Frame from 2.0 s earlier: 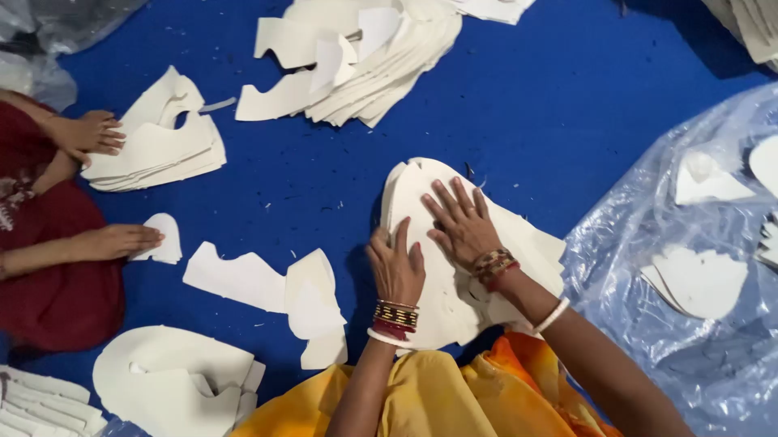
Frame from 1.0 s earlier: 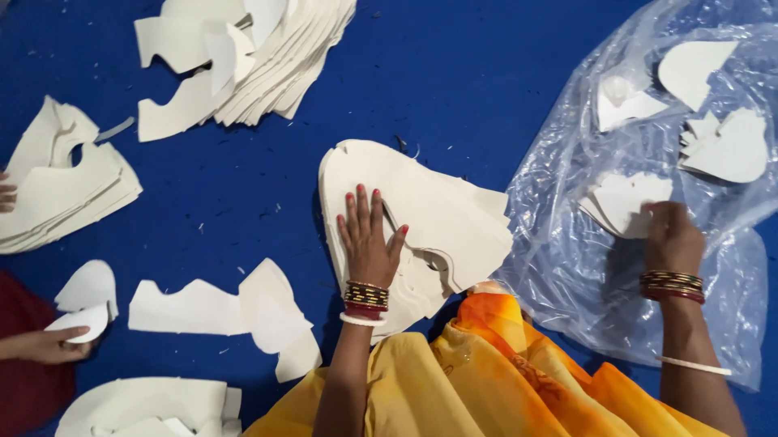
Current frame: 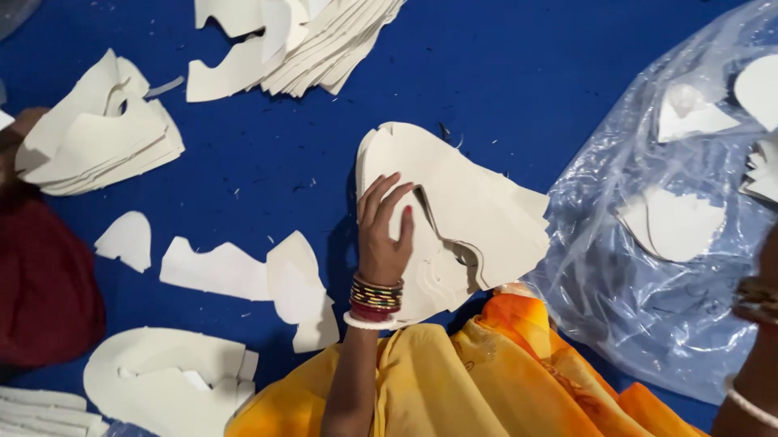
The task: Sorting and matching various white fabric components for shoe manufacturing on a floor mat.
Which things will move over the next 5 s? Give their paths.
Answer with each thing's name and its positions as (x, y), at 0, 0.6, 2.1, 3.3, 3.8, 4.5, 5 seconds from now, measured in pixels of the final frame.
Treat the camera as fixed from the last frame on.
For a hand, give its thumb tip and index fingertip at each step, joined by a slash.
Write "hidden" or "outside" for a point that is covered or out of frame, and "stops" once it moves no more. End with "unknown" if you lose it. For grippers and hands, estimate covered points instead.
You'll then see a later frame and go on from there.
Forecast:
small white rounded toe piece: (577, 196) (383, 155) (389, 159) (362, 182) stops
cream shoe upper with white tab: (277, 282) (277, 282) (277, 282) (277, 282) (277, 288) (206, 296) (297, 345)
small white rounded toe piece: hidden hidden hidden hidden hidden (286, 321) (419, 228)
left hand: (411, 211)/(412, 185) (382, 182)/(380, 170) (391, 187)/(369, 168) (336, 249)/(312, 231) (299, 276)/(255, 272) (212, 295)/(210, 269) (330, 286)/(328, 262)

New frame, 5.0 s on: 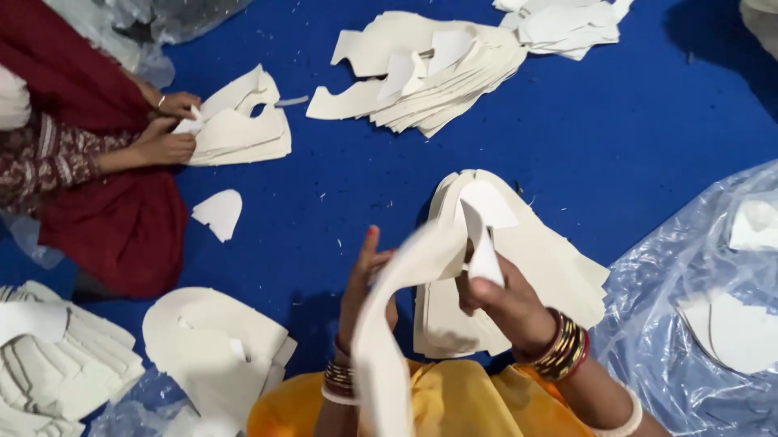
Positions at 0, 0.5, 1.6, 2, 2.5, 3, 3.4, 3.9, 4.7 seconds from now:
cream shoe upper with white tab: (407, 273) (452, 256) (485, 242) stops
small white rounded toe piece: (483, 249) (555, 205) (554, 188) (540, 210) (485, 229) (464, 204) stops
left hand: (389, 283)/(396, 260) (374, 285)/(432, 247) (445, 233)/(437, 213) (479, 256)/(478, 215) (472, 238)/(473, 222) (453, 230)/(441, 210) (455, 229)/(440, 212) (457, 229)/(436, 207) (459, 222)/(454, 193)
right hand: (485, 281)/(454, 255) (513, 234)/(533, 199) (550, 193)/(536, 188) (556, 204)/(518, 203) (513, 197)/(473, 221) (485, 216)/(488, 210) stops

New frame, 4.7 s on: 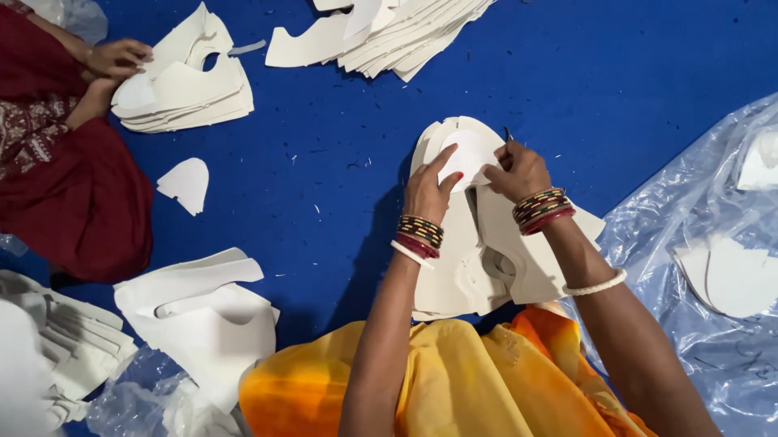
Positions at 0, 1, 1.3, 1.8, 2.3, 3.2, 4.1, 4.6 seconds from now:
small white rounded toe piece: (469, 158) (419, 159) (419, 159) (419, 159) (419, 159) hidden hidden hidden
cream U-shaped shoe upper: (201, 318) (171, 270) (170, 275) (154, 274) (162, 309) (478, 182) (488, 219) (488, 219)
small white rounded toe piece: hidden hidden hidden hidden hidden hidden (766, 259) (747, 267)
left hand: (460, 176)/(453, 143) (226, 255)/(181, 290) (193, 305)/(149, 327) (186, 298)/(180, 307) (113, 350)/(133, 340) (415, 192)/(409, 168) (515, 214)/(501, 161) (507, 211)/(493, 160)
right hand: (485, 168)/(499, 161) (429, 175)/(439, 115) (424, 174)/(434, 115) (415, 155)/(409, 133) (376, 254)/(365, 240) (528, 143)/(526, 140) (596, 191)/(601, 172) (715, 283)/(725, 273)

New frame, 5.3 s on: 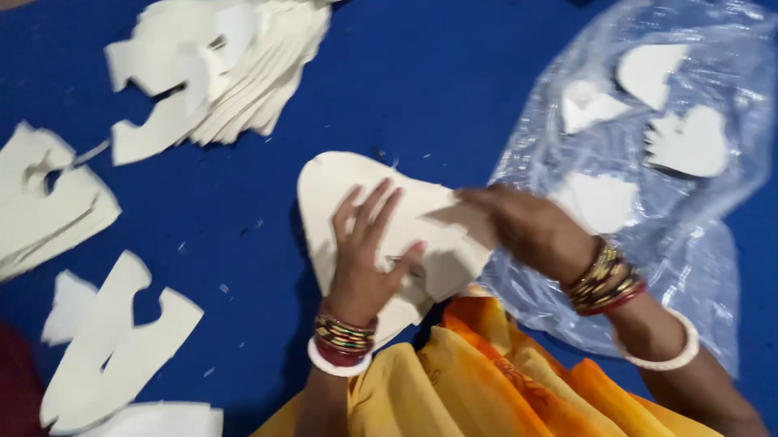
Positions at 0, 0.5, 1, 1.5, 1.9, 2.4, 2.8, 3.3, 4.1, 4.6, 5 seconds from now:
small white rounded toe piece: (472, 209) (319, 183) (329, 179) (333, 181) (333, 183) (333, 183) (332, 184) (330, 185) hidden hidden hidden
cream U-shaped shoe upper: (158, 422) (158, 422) (158, 422) (158, 422) (158, 422) (158, 422) (158, 422) (158, 422) (158, 422) (121, 434) outside
left hand: (398, 231)/(384, 189) (316, 208)/(313, 196) (334, 206)/(319, 196) (338, 204)/(307, 188) (338, 206)/(311, 188) (336, 208)/(307, 191) (336, 207)/(307, 191) (337, 205)/(302, 196) (235, 327)/(193, 322) outside outside
right hand: (502, 210)/(474, 189) (355, 183)/(355, 168) (358, 183)/(365, 168) (361, 183)/(366, 166) (363, 184)/(367, 166) (362, 185)/(367, 168) (363, 186)/(367, 167) (356, 190)/(362, 158) (309, 222)/(302, 157) (306, 206)/(289, 165) (287, 208)/(275, 164)

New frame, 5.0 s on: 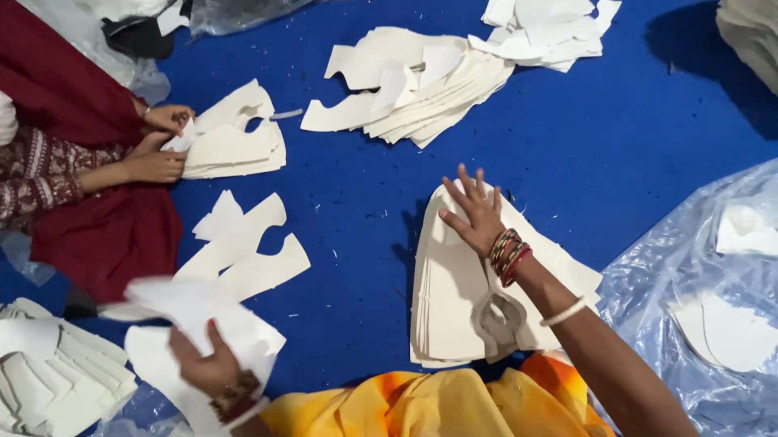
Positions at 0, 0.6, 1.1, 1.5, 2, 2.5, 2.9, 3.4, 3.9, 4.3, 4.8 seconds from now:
cream U-shaped shoe upper: (213, 325) (358, 265) (397, 248) (448, 289) (483, 255) (483, 257) (492, 268) stops
folded cream shoe upper: hidden (347, 234) (217, 300) (221, 307) stops
small white rounded toe piece: (737, 333) (737, 333) (737, 333) (737, 333) (737, 333) (737, 333) (737, 331) (736, 330) (736, 328) (747, 342) (623, 276)
left hand: (214, 319)/(176, 325) (397, 314)/(353, 269) (240, 332)/(151, 356) (394, 266)/(398, 240) (452, 223)/(448, 207) (467, 236)/(450, 210) (474, 251)/(458, 215) (505, 324)/(488, 273) (498, 303)/(489, 277) (486, 289)/(490, 276) (513, 283)/(518, 258)
right hand: (438, 215)/(444, 177) (378, 308)/(365, 252) (449, 252)/(433, 235) (482, 266)/(465, 257) (518, 224)/(510, 206) (520, 232)/(503, 213) (460, 216)/(454, 184) (465, 211)/(460, 180) (711, 328)/(725, 314) (728, 359)/(742, 344) unknown

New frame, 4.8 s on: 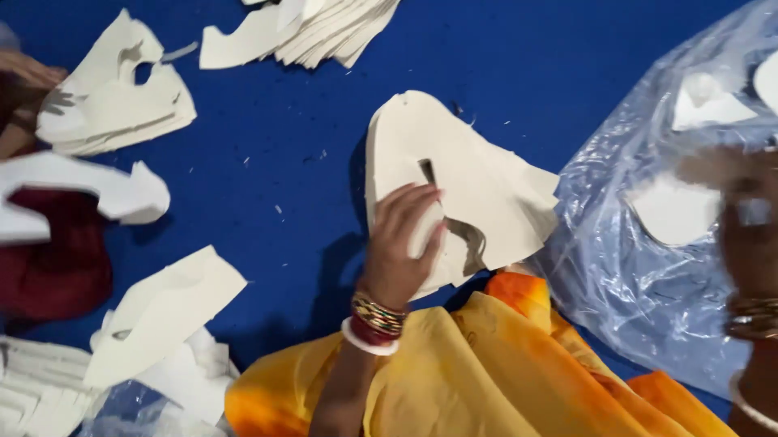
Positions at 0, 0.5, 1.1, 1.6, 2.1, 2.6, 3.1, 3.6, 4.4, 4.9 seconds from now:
small white rounded toe piece: (566, 177) (407, 138) (404, 134) (405, 135) (405, 136) (403, 137) (399, 135) (383, 137) hidden hidden
left hand: (438, 222)/(437, 193) (388, 164)/(382, 153) (396, 158)/(379, 143) (397, 158)/(377, 142) (396, 158)/(376, 143) (395, 160)/(375, 146) (392, 159)/(375, 132) (389, 160)/(378, 138) (396, 204)/(369, 179) (396, 214)/(366, 185)

